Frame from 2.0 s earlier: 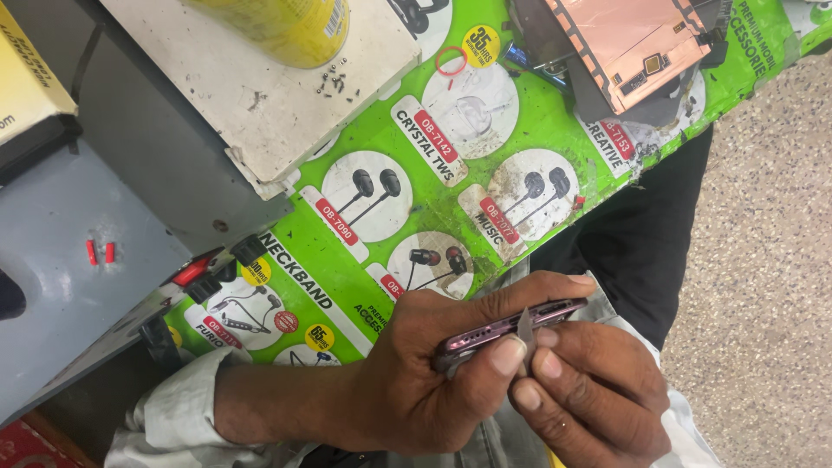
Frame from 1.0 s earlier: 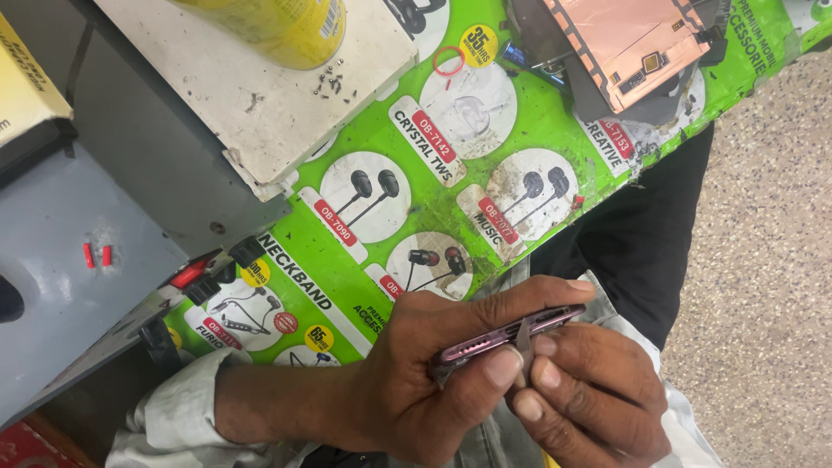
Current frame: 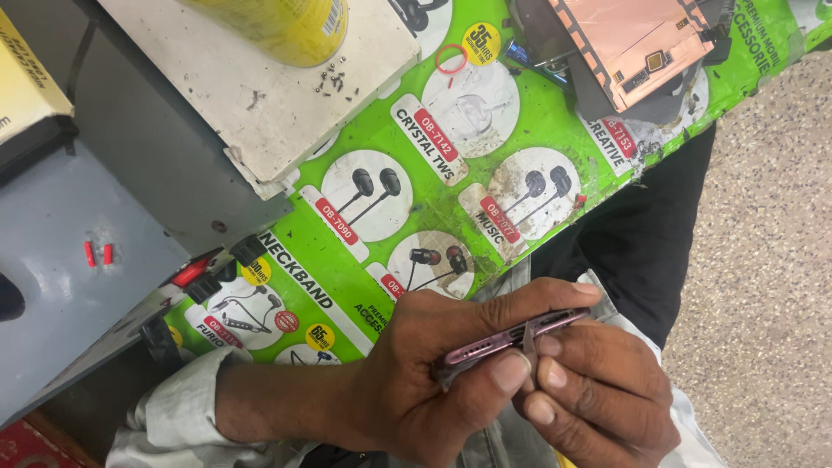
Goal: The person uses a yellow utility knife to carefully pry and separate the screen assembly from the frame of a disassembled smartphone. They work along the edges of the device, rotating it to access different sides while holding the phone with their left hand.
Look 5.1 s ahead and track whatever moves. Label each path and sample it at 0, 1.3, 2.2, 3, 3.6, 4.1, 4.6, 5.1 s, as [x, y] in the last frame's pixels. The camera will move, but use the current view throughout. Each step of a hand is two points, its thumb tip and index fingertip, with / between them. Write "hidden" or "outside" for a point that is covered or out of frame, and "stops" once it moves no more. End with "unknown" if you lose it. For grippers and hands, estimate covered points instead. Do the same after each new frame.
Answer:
disassembled smartphone frame: [501, 344] [499, 360] [476, 360] [477, 367] [468, 359] [472, 357] [483, 317] [482, 319]
yellow utility knife: [542, 406] [645, 409] [643, 392] [720, 294] [689, 307] [741, 230] [694, 303] [688, 308]
left hand: [510, 357]/[567, 293] [505, 334]/[560, 273] [496, 343]/[545, 275] [496, 328]/[536, 239] [493, 326]/[525, 228] [493, 325]/[525, 225] [506, 336]/[538, 240] [507, 334]/[539, 236]
right hand: [512, 381]/[540, 390] [565, 317]/[628, 356] [557, 343]/[592, 339] [664, 295]/[698, 289] [634, 290]/[687, 259] [672, 260]/[686, 228] [620, 288]/[646, 274] [612, 277]/[644, 276]

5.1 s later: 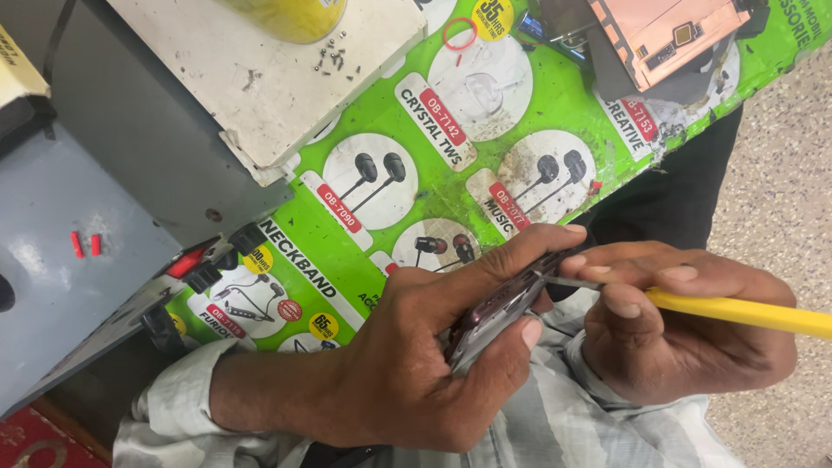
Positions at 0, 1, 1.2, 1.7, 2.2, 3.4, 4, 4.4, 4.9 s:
disassembled smartphone frame: [497, 316] [502, 309] [503, 310] [488, 365] [476, 308] [430, 319] [437, 319] stops
yellow utility knife: [722, 308] [725, 284] [731, 279] [724, 243] [775, 197] [650, 263] [639, 258] stops
left hand: [523, 332]/[561, 227] [535, 332]/[564, 237] [536, 332]/[565, 237] [525, 324]/[573, 252] [512, 278]/[503, 214] [455, 266]/[497, 172] [465, 253]/[495, 200] [463, 253]/[487, 204] [462, 250]/[485, 217]
right hand: [638, 273]/[673, 272] [616, 255]/[649, 251] [615, 250]/[645, 248] [635, 241]/[658, 237] [706, 198]/[709, 194] [531, 255]/[547, 246] [532, 258]/[548, 251] stops

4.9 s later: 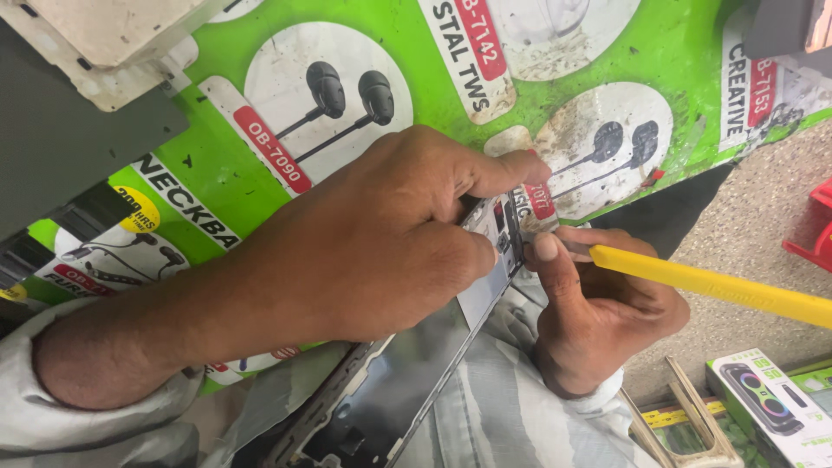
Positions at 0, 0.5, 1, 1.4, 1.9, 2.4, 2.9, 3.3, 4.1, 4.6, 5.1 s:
disassembled smartphone frame: [410, 354] [415, 350] [406, 343] [403, 335] [406, 316] [406, 313] [408, 313] stops
yellow utility knife: [695, 281] [694, 291] [705, 271] [675, 305] [639, 337] [564, 340] [562, 336] [562, 338] [582, 337] [575, 351] [594, 341]
left hand: [468, 249]/[506, 186] [475, 249]/[526, 181] [462, 257]/[533, 169] [458, 260]/[561, 136] [479, 254]/[550, 147] [466, 246]/[542, 144] [468, 240]/[541, 141] [471, 236]/[544, 142] [475, 237]/[543, 145] stops
right hand: [546, 241]/[569, 242] [545, 242]/[564, 242] [556, 237]/[573, 232] [601, 243]/[624, 233] [625, 285]/[650, 254] [539, 272]/[563, 283] [527, 267]/[551, 276] [528, 266]/[553, 274] [548, 259]/[569, 266] [547, 270]/[580, 277] [563, 266]/[585, 278]

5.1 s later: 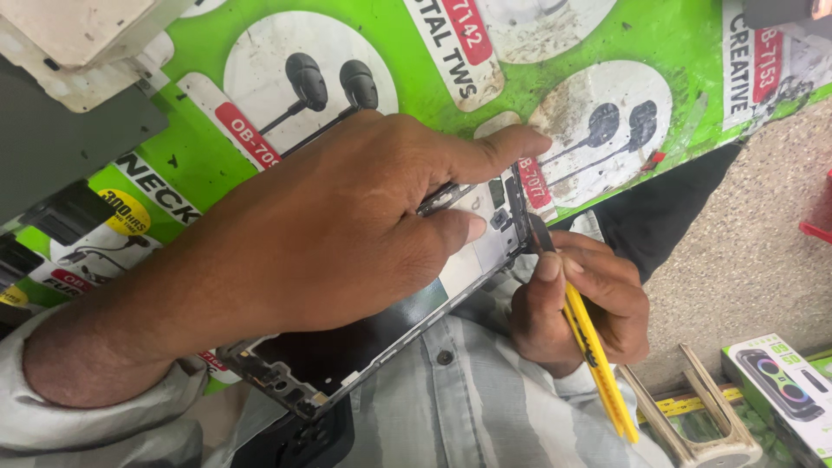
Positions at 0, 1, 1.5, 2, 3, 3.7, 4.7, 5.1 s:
disassembled smartphone frame: [397, 309] [398, 310] [397, 308] [399, 307] [401, 305] [400, 306] [402, 310] [422, 315]
yellow utility knife: [585, 333] [581, 328] [575, 331] [586, 335] [599, 320] [598, 320] [592, 339] [707, 349]
left hand: [460, 225]/[527, 134] [459, 228]/[507, 146] [458, 224]/[500, 145] [461, 228]/[509, 137] [463, 225]/[517, 137] [455, 228]/[506, 146] [460, 230]/[513, 147] [484, 249]/[564, 122]
right hand: [554, 258]/[576, 270] [551, 250]/[575, 257] [544, 252]/[567, 262] [551, 252]/[576, 255] [560, 242]/[577, 256] [561, 245]/[577, 258] [551, 250]/[578, 258] [701, 283]/[716, 266]

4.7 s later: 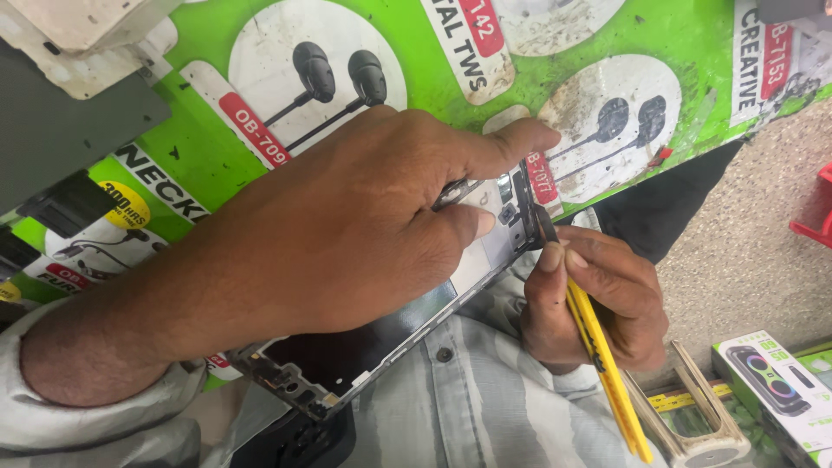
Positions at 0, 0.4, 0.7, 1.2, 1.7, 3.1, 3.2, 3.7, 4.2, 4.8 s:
disassembled smartphone frame: [403, 309] [424, 315] hidden hidden hidden outside outside outside hidden hidden
yellow utility knife: [595, 338] [714, 350] outside hidden hidden hidden hidden outside hidden outside
left hand: [463, 227]/[518, 142] [488, 247]/[573, 116] unknown
right hand: [554, 247]/[582, 256] [709, 282]/[724, 264] outside unknown

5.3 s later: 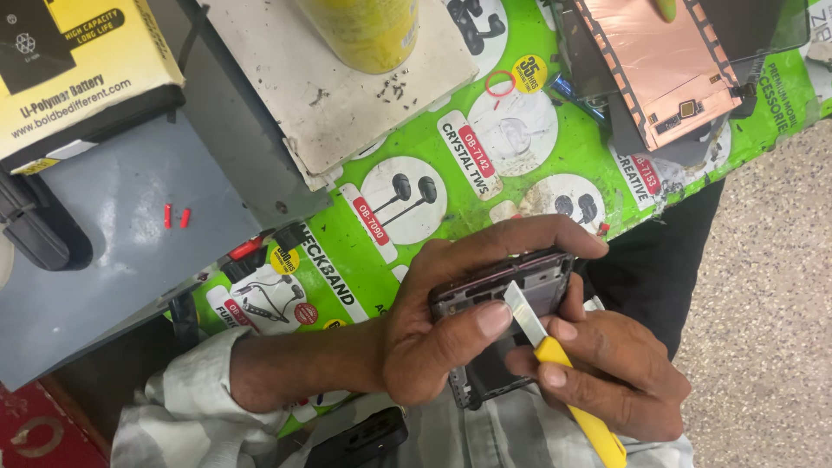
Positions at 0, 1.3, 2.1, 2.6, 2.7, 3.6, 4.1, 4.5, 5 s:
disassembled smartphone frame: [497, 331] [505, 327] [503, 318] [501, 315] [502, 315] [508, 323] [505, 326] [500, 330] [509, 339]
yellow utility knife: [568, 380] [580, 400] [581, 392] [581, 391] [581, 391] [586, 397] [597, 394] [597, 390] [590, 386]
left hand: [498, 308]/[573, 253] [504, 335]/[578, 279] [504, 325]/[578, 274] [502, 324]/[574, 272] [503, 326]/[574, 274] [519, 309]/[582, 266] [534, 305]/[587, 265] [525, 319]/[577, 271] [516, 326]/[587, 262]
right hand: [518, 366]/[550, 366] [526, 367]/[571, 388] [528, 361]/[574, 382] [524, 365]/[570, 382] [524, 364]/[569, 382] [532, 357]/[569, 373] [555, 351]/[584, 367] [544, 351]/[583, 370] [531, 357]/[568, 370]

